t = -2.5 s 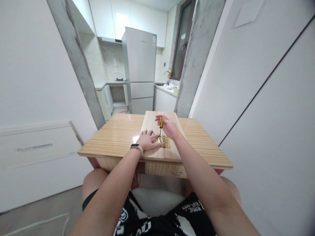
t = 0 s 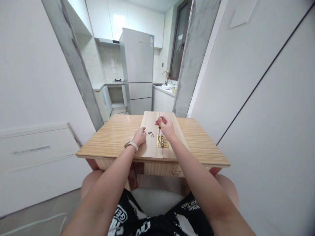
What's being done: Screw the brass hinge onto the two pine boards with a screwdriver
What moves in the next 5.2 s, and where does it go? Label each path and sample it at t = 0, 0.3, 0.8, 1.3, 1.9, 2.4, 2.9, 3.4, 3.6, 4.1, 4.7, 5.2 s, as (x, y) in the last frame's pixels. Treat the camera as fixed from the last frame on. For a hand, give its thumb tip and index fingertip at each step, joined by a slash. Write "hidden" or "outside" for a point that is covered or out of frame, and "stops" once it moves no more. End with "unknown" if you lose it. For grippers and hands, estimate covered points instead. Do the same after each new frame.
yellow and black screwdriver: (159, 128) (160, 128) (160, 127) (160, 127) (175, 130) (181, 135) (180, 135) (181, 135) (181, 135) (181, 136) (173, 125) (170, 125)
small dark screw: hidden hidden hidden hidden (146, 131) (152, 131) (164, 135) (166, 137) stops
left hand: (145, 132)/(147, 128) (146, 133)/(149, 131) (147, 133)/(149, 132) (147, 133)/(149, 134) (144, 132)/(147, 131) (150, 131)/(153, 131) (164, 135)/(165, 133) (166, 138)/(167, 137) stops
right hand: (158, 117)/(158, 120) (159, 117)/(159, 120) (159, 117)/(159, 120) (158, 117)/(158, 120) (177, 119)/(175, 121) (183, 125)/(180, 126) (182, 125)/(179, 127) (182, 127)/(179, 127) (182, 127)/(179, 128) (182, 126)/(179, 128) (178, 113)/(173, 118) (174, 114)/(169, 119)

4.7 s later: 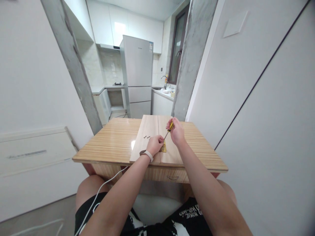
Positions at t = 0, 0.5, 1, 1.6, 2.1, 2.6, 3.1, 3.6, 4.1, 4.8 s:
left hand: (163, 144)/(164, 141) (163, 144)/(164, 142) (163, 144)/(164, 142) (151, 140)/(151, 135) (152, 141)/(152, 137) stops
right hand: (174, 117)/(170, 123) (171, 119)/(166, 123) (167, 119)/(169, 122) (168, 119)/(167, 122) (165, 120)/(167, 121) (166, 120)/(168, 122) (167, 120)/(167, 122) stops

